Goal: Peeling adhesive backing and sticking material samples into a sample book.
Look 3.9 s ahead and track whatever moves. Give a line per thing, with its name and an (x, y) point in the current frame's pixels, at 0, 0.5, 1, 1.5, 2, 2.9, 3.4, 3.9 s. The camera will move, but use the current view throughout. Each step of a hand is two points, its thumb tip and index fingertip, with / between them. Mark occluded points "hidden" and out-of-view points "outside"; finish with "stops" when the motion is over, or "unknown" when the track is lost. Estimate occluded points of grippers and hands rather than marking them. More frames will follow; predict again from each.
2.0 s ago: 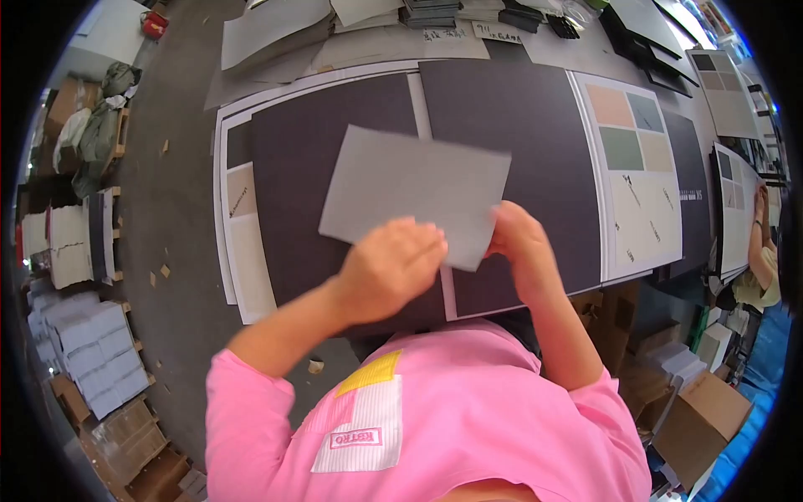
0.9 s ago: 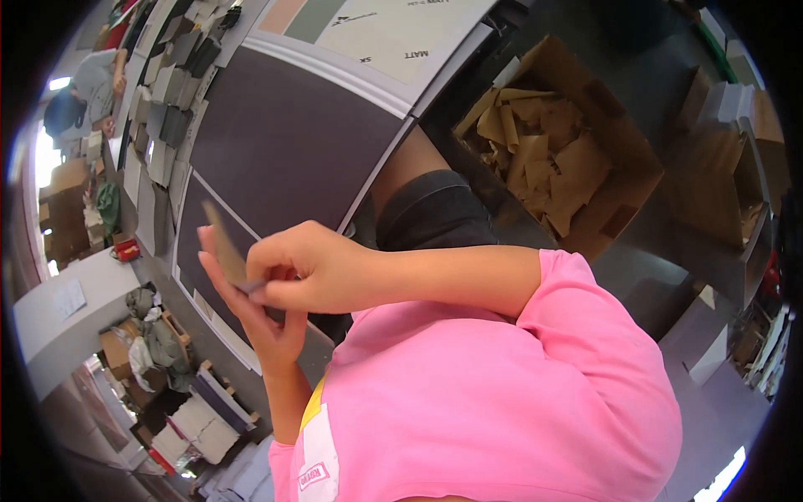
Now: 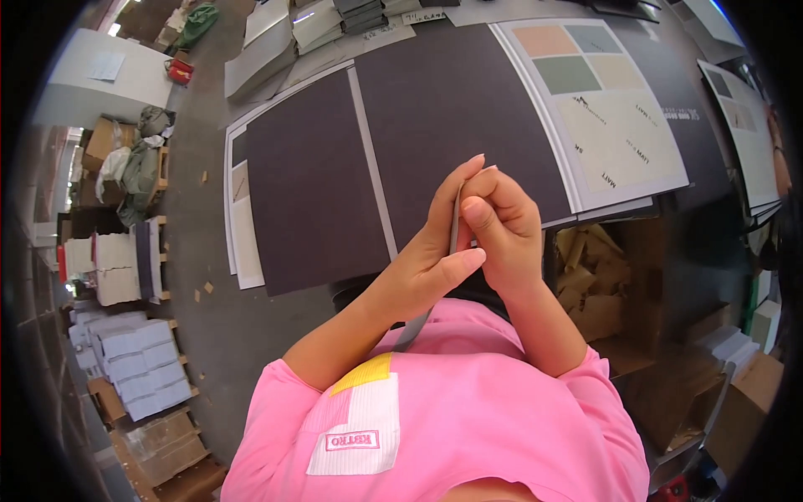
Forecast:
large gray sample sheet: (445, 257) (450, 227) (455, 219) (451, 224) (449, 221) (449, 273) (530, 250) (525, 224)
large brown backing paper: hidden hidden hidden hidden hidden hidden (547, 180) (607, 236)
left hand: (474, 263)/(480, 179) (476, 240)/(473, 147) (476, 233)/(474, 137) (475, 234)/(474, 135) (476, 238)/(464, 126) (494, 255)/(490, 123) (424, 241)/(421, 138) (455, 155)/(455, 147)
right hand: (460, 202)/(465, 213) (459, 187)/(460, 195) (459, 183)/(467, 188) (457, 180)/(464, 191) (469, 184)/(462, 179) (505, 235)/(506, 235) (616, 202)/(598, 224) (654, 270)/(647, 275)

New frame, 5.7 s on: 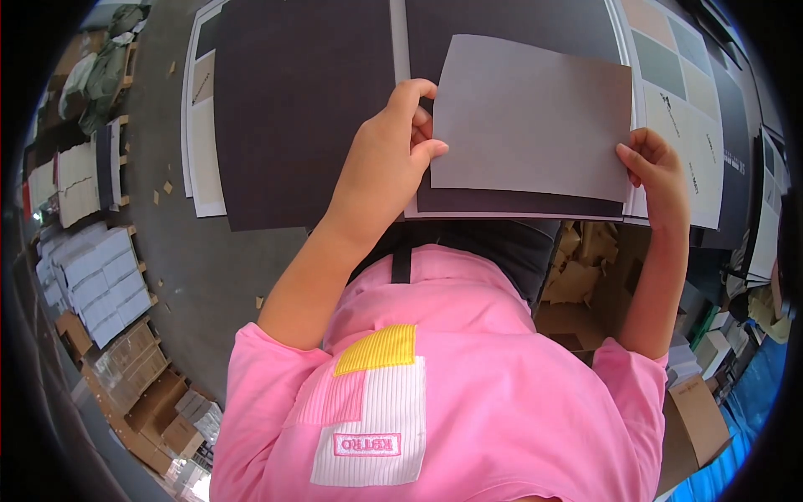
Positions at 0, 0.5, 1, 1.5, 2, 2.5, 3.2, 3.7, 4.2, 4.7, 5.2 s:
large gray sample sheet: (532, 119) (532, 119) (530, 122) (524, 121) (524, 123) (527, 121) (530, 119) (509, 122) (518, 125) stops
left hand: (444, 147)/(430, 101) (443, 144)/(431, 99) (437, 148)/(427, 100) (431, 146)/(419, 98) (431, 145)/(417, 99) (435, 145)/(424, 98) (436, 134)/(419, 94) (409, 123)/(392, 88) (314, 80)/(321, 60) (429, 107)/(444, 58) (432, 113)/(444, 57)
right hand: (620, 147)/(625, 149) (619, 147)/(625, 148) (615, 146)/(619, 147) (607, 147)/(614, 146) (606, 148)/(614, 146) (608, 148)/(617, 147) (626, 144)/(661, 126) (514, 98)/(556, 55) (392, 108)/(420, 46) (544, 188)/(571, 140) (573, 187)/(596, 148)

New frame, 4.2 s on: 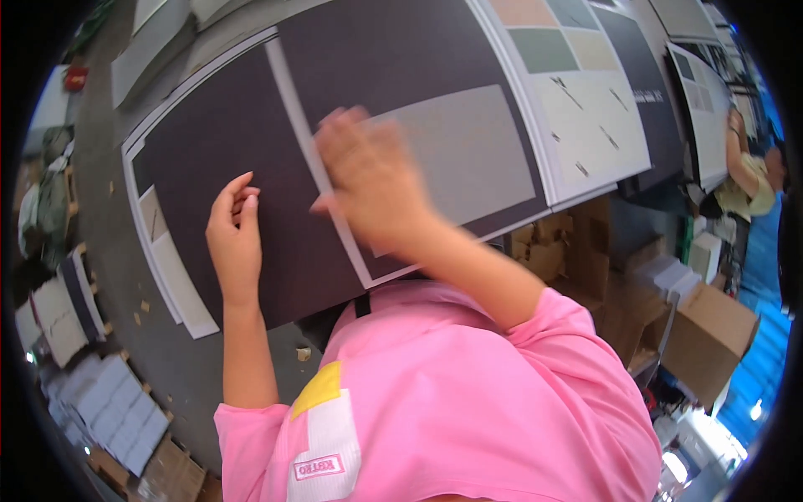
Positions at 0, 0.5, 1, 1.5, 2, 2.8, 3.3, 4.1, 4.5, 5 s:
dark fold-out sample book page: (408, 119) (408, 119) (408, 119) (408, 119) (408, 119) (401, 126) (380, 118) (345, 139) stops
small light gray sample: hidden hidden hidden hidden hidden hidden hidden outside (300, 102) (326, 238)
left hand: (248, 198)/(247, 177) (349, 190)/(346, 142) (354, 191)/(346, 140) (353, 187)/(349, 138) (354, 186)/(349, 137) (320, 171)/(292, 123) (304, 160)/(254, 98) (226, 17)/(226, 2) (321, 165)/(299, 124) (367, 260)/(308, 139)
right hand: (320, 201)/(323, 137) (471, 214)/(480, 163) (495, 203)/(504, 160) (527, 202)/(545, 166) (438, 214)/(450, 155) (443, 264)/(463, 192) (444, 260)/(445, 198) (430, 227)/(434, 186) (307, 103)/(324, 108) (307, 201)/(317, 201)

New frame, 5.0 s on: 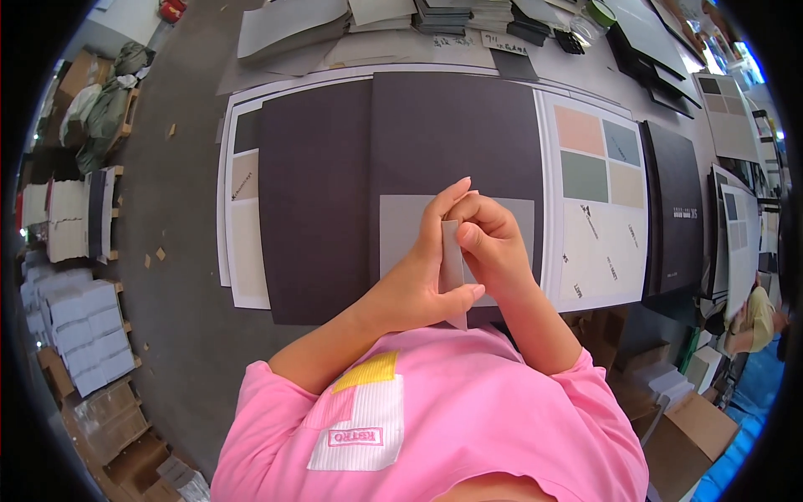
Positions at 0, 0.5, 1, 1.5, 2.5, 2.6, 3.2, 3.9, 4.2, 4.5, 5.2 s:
small light gray sample: (453, 264) (464, 280) (445, 252) (455, 263) (453, 179) (438, 158) (418, 151) (414, 158) stops
small brown backing paper: hidden hidden hidden hidden hidden (534, 167) (496, 204) (505, 212) (505, 212) (504, 213) (503, 219)
left hand: (475, 291)/(460, 183) (487, 302)/(466, 181) (456, 275)/(455, 177) (472, 279)/(480, 195) (411, 192)/(400, 179) (391, 176)/(380, 169) (388, 152)/(378, 147) (392, 163)/(381, 157) stops
right hand: (456, 231)/(454, 233) (460, 242)/(462, 244) (465, 240)/(458, 232) (461, 251)/(459, 255) (488, 195)/(486, 179) (546, 151)/(555, 153) (468, 161)/(476, 171) (460, 168)/(471, 173) stops

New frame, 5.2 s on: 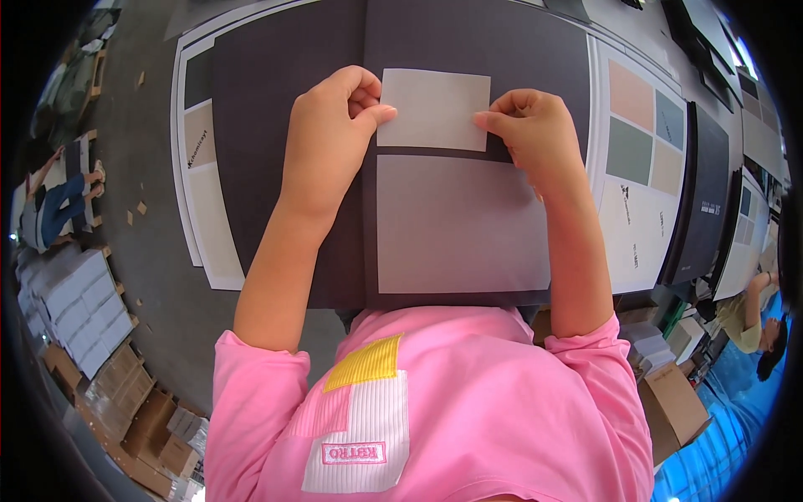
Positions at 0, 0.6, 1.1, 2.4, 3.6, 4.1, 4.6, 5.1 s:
small light gray sample: (434, 110) (436, 99) (459, 115) stops
small charcoal sample: hidden hidden hidden (493, 212) (490, 226) (480, 203) stops
left hand: (388, 109)/(375, 101) (369, 105)/(338, 55) (483, 157)/(468, 85) (526, 253)/(520, 104) (520, 266)/(522, 108) (482, 215)/(517, 102) stops
right hand: (483, 119)/(494, 129) (504, 116)/(533, 125) outside (514, 158)/(507, 174) (516, 173)/(509, 183) (510, 194)/(504, 190) (503, 202)/(502, 196) (509, 198)/(504, 194)

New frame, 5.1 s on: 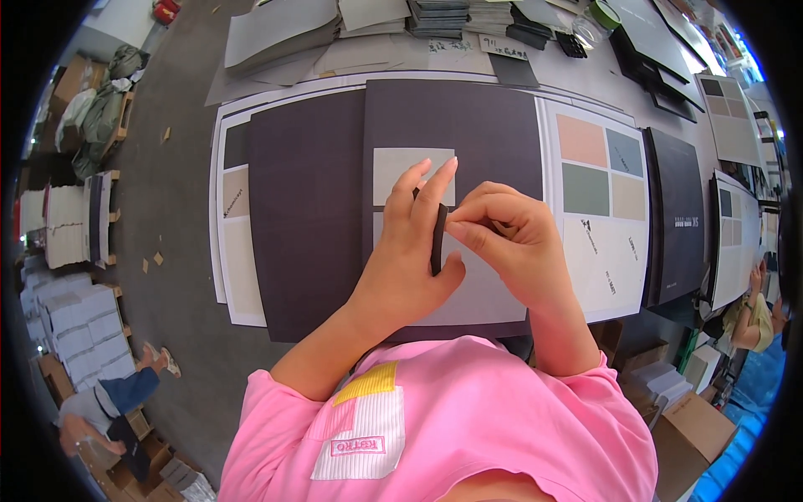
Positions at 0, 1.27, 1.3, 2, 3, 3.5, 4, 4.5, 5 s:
small brown backing paper: hidden (480, 277) (480, 277) hidden (484, 269) (458, 268) (609, 180) (507, 179) (495, 166)
small charcoal sample: (438, 238) (443, 257) (442, 257) (440, 252) (452, 252) (510, 278) (428, 150) (433, 127) (416, 107)
small brown backing paper: hidden (451, 266) (449, 266) hidden hidden (490, 228) (609, 177) (507, 179) (495, 166)
left hand: (449, 257)/(454, 167) (473, 295)/(455, 165) (471, 296)/(454, 166) (460, 267)/(464, 174) (468, 269)/(473, 190) (446, 224)/(447, 233) (385, 151)/(360, 129) (391, 125)/(378, 104) (376, 105)/(368, 88)
right hand: (456, 230)/(454, 228) (451, 215)/(452, 225) (450, 216)/(451, 226) (460, 239)/(454, 236) (478, 227)/(471, 234) (496, 214)/(488, 217) (629, 168)/(646, 143) (474, 133)/(486, 140) (459, 112)/(468, 122)

